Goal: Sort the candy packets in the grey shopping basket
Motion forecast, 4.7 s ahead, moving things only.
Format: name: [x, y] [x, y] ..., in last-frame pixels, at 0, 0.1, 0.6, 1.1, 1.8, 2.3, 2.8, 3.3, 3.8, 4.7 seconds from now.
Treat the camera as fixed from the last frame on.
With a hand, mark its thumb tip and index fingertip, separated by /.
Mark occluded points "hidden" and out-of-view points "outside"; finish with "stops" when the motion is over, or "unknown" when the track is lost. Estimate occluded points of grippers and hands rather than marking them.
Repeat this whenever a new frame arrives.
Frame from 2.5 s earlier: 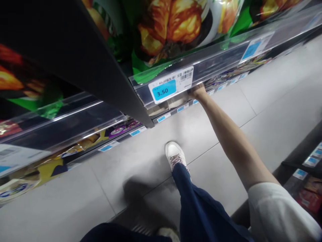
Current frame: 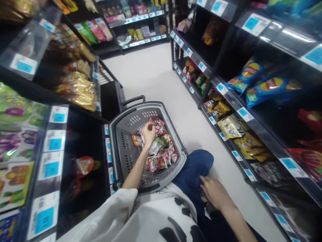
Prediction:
red and white QQ candy packet: [154, 125] [159, 123] [221, 149] [227, 166] [242, 169] [236, 169] [236, 166] [236, 168] [246, 172] [244, 169]
left hand: [153, 126]/[154, 125] [159, 124]/[161, 123] [225, 143]/[220, 140] [233, 154]/[229, 152] [241, 178]/[229, 166] [233, 178]/[224, 167] [229, 171]/[224, 165] [230, 179]/[233, 176] [228, 178]/[235, 182] [228, 173]/[236, 179]
right hand: [203, 183]/[200, 177] [207, 180]/[204, 172] [235, 161]/[236, 152] [253, 166]/[249, 163] [273, 170]/[273, 176] [274, 171]/[264, 175] [270, 167]/[263, 168] [265, 169]/[265, 161] [291, 177]/[256, 160] [284, 171]/[258, 158]

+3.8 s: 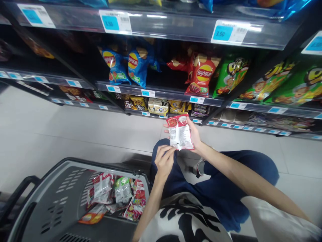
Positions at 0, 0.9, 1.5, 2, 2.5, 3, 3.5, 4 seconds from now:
red and white QQ candy packet: [180, 132] [178, 130] [179, 131] [179, 131] [180, 131] [176, 136] [177, 134] [166, 132]
left hand: [174, 151]/[177, 149] [169, 148]/[175, 147] [172, 149]/[178, 147] [172, 150]/[177, 147] [172, 149]/[177, 147] [175, 150]/[177, 148] [171, 147]/[173, 146] [161, 143]/[158, 142]
right hand: [186, 115]/[169, 122] [185, 112]/[170, 119] [185, 115]/[169, 118] [185, 115]/[169, 119] [185, 114]/[170, 119] [176, 121]/[173, 120] [177, 117]/[176, 118] [171, 128]/[171, 125]

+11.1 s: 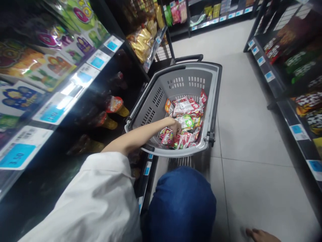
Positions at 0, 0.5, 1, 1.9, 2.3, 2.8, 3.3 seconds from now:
left hand: [173, 137]/[177, 136] [167, 133]/[172, 133] [176, 135]/[178, 133] [177, 131]/[187, 128] [177, 134]/[188, 129] [180, 139]/[190, 135] [179, 139]/[187, 134]

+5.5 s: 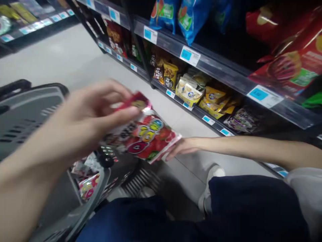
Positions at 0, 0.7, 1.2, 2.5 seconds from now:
right hand: [168, 161]/[155, 153] [159, 137]/[159, 138] [160, 138]/[161, 139] [164, 134]/[166, 135]

